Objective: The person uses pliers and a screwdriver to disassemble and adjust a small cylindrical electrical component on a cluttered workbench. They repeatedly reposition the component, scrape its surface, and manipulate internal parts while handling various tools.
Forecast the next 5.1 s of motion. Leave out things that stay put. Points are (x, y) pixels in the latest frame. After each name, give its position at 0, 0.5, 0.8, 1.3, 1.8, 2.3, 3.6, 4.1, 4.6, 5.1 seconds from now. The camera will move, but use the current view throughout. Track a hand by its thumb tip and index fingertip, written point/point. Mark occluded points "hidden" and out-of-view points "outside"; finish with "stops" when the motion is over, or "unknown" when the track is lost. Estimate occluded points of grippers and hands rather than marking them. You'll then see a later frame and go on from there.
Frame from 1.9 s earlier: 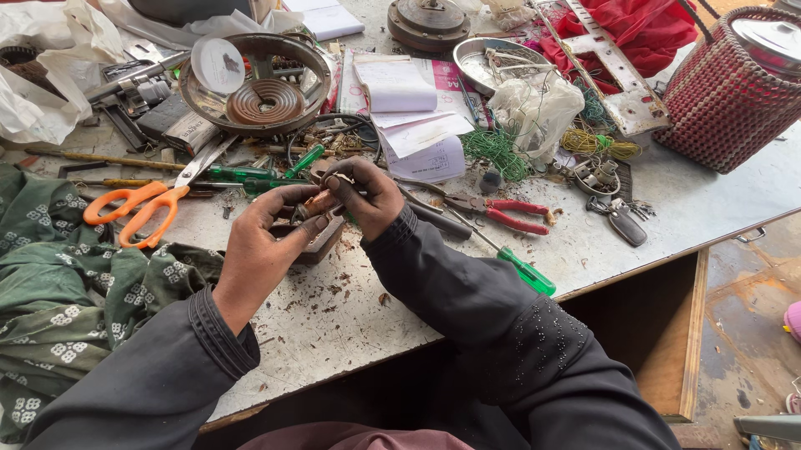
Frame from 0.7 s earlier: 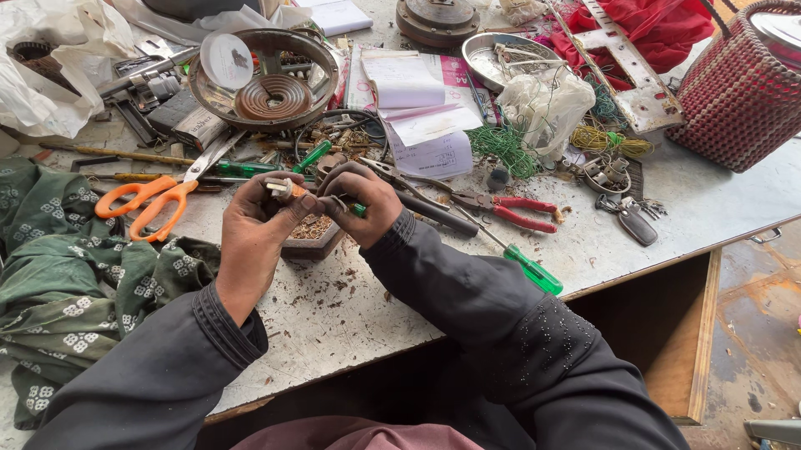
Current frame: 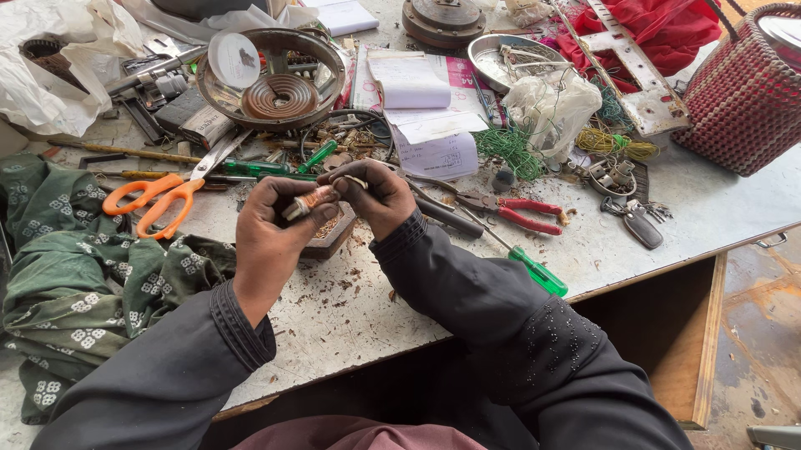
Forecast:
small copper cylindrical component: (312, 201) (327, 205) (345, 227) (301, 188) (299, 179) (311, 185) (328, 185) stops
left hand: (328, 210)/(312, 189) (345, 218)/(325, 200) (370, 238)/(366, 222) (320, 199)/(302, 160) (312, 195)/(292, 156) (318, 199)/(313, 174) (310, 194)/(312, 174) (312, 192)/(308, 184) stops
right hand: (343, 185)/(336, 178) (352, 176)/(346, 177) (391, 142)/(382, 148) (349, 179)/(327, 159) (329, 205)/(319, 175) (328, 212)/(326, 169) (333, 206)/(334, 168) stops

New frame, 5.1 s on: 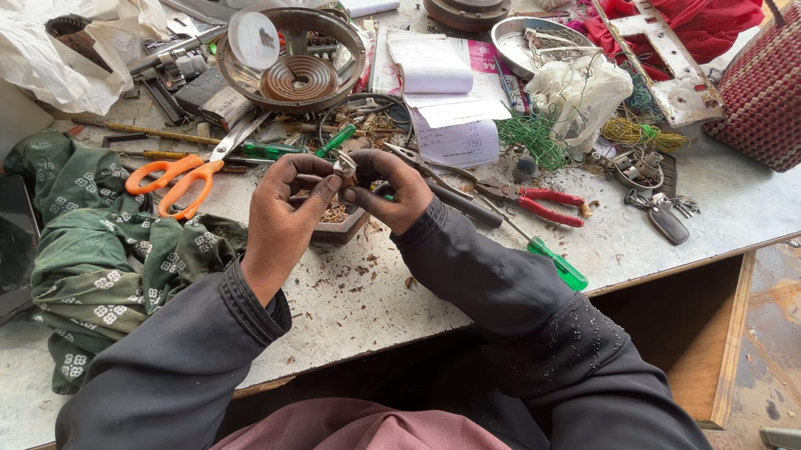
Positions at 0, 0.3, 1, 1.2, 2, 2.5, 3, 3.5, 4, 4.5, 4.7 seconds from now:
small copper cylindrical component: (345, 171) (346, 171) (353, 167) (351, 167) (348, 186) stops
left hand: (335, 182)/(329, 172) (338, 185)/(330, 169) (352, 197)/(344, 168) (349, 198)/(342, 164) (350, 202)/(343, 182) stops
right hand: (350, 198)/(357, 154) (350, 197)/(358, 153) (356, 182)/(362, 149) (354, 181)/(358, 150) (368, 172)/(366, 170) stops

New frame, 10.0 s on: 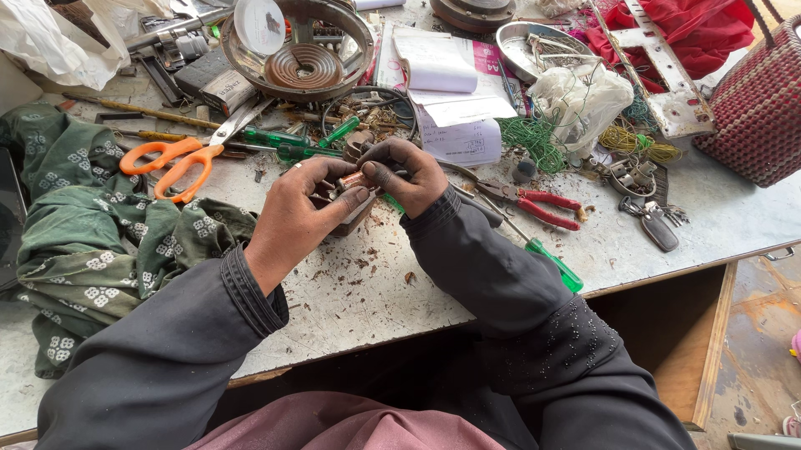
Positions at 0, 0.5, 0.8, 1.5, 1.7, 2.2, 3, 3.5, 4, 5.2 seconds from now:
small copper cylindrical component: (353, 180) (353, 179) (353, 179) (352, 180) (352, 179) (356, 174) (331, 154) (324, 154) (339, 159) (344, 165)
left hand: (364, 195)/(354, 176) (364, 196)/(354, 175) (363, 196)/(354, 174) (363, 197)/(353, 175) (363, 197)/(353, 175) (361, 191)/(351, 168) (327, 162)/(325, 129) (334, 169)/(325, 126) (342, 178)/(334, 138) (351, 186)/(334, 150)
right hand: (369, 168)/(367, 163) (368, 168)/(366, 162) (368, 168)/(366, 163) (366, 169)/(364, 164) (368, 168)/(366, 165) (377, 155)/(370, 158) (358, 176)/(359, 147) (359, 174)/(356, 152) (362, 171)/(359, 151) (362, 171)/(358, 160)

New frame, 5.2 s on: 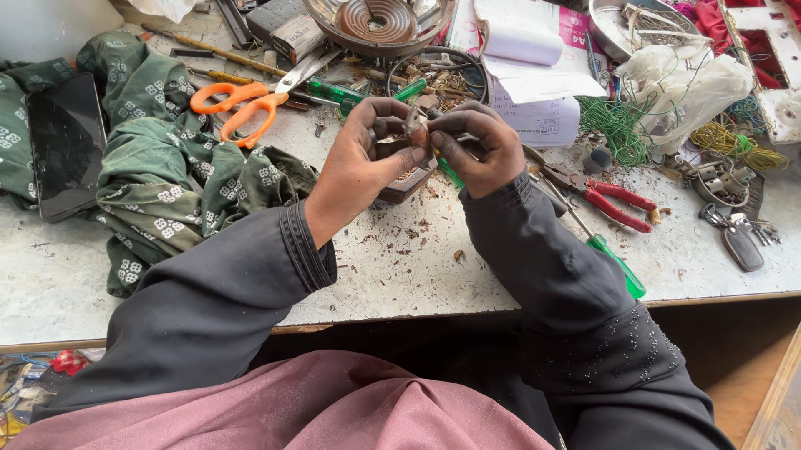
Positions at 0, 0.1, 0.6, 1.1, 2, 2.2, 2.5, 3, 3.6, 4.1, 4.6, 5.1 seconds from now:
small copper cylindrical component: (417, 130) (413, 129) (423, 137) (422, 133) (429, 143) (426, 143) (409, 125) (411, 118) (381, 102) (384, 115) (387, 121) (404, 149)
metal long-nose pliers: (532, 155) (532, 155) (532, 155) (532, 155) (532, 155) (532, 155) (532, 155) (532, 155) (532, 155) (519, 79) (420, 137) (423, 151)
left hand: (422, 153)/(409, 113) (416, 153)/(401, 115) (428, 160)/(412, 124) (420, 150)/(418, 108) (424, 157)/(427, 96) (422, 157)/(427, 100) (407, 137)/(410, 93) (411, 136)/(411, 98) (387, 105)/(405, 102) (408, 128)/(404, 113) (406, 132)/(406, 115) (411, 164)/(419, 136)
right hand: (433, 139)/(431, 126) (431, 145)/(429, 130) (445, 142)/(447, 138) (452, 134)/(456, 126) (450, 133)/(453, 128) (448, 132)/(445, 121) (454, 131)/(442, 111) (484, 110)/(476, 96) (525, 151)/(523, 137) (546, 94)/(549, 90) (453, 159)/(454, 132) (437, 178)/(444, 134)

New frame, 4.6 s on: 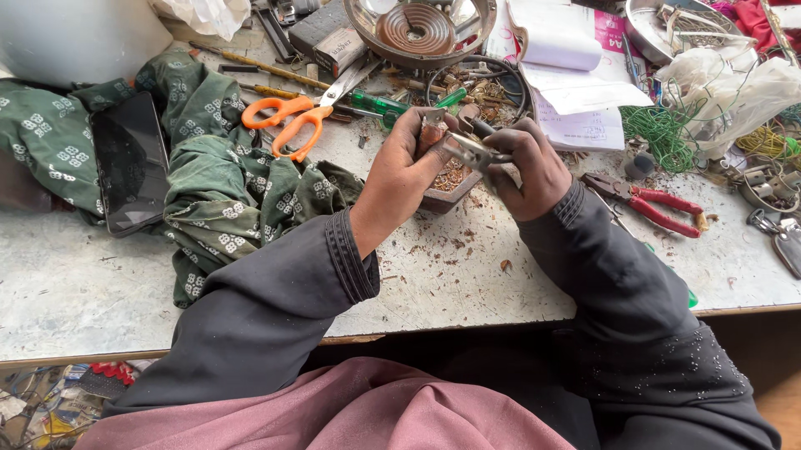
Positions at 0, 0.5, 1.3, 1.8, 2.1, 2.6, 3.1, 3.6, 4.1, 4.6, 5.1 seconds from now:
small copper cylindrical component: (432, 134) (447, 160) (452, 166) (458, 158) (456, 159) (441, 141) (456, 152) (458, 168) (470, 158) (468, 154) (473, 149)
metal long-nose pliers: (473, 153) (476, 166) (482, 159) (480, 140) (484, 146) (522, 120) (526, 132) stops
left hand: (451, 144)/(450, 128) (455, 175)/(462, 147) (457, 179)/(464, 155) (474, 173)/(472, 153) (477, 174)/(475, 161) (457, 157)/(463, 123) (448, 139)/(458, 122) (460, 154)/(462, 145) (451, 141)/(461, 147) (452, 145)/(456, 137) (458, 157)/(458, 133)
right hand: (496, 169)/(498, 143) (480, 188)/(488, 145) (478, 177)/(504, 147) (492, 163)/(494, 123) (481, 167)/(501, 144) (511, 144)/(541, 125) (529, 134)/(547, 118) (477, 188)/(469, 152) (497, 170)/(473, 160) (490, 170)/(476, 144) (489, 171)/(495, 143)

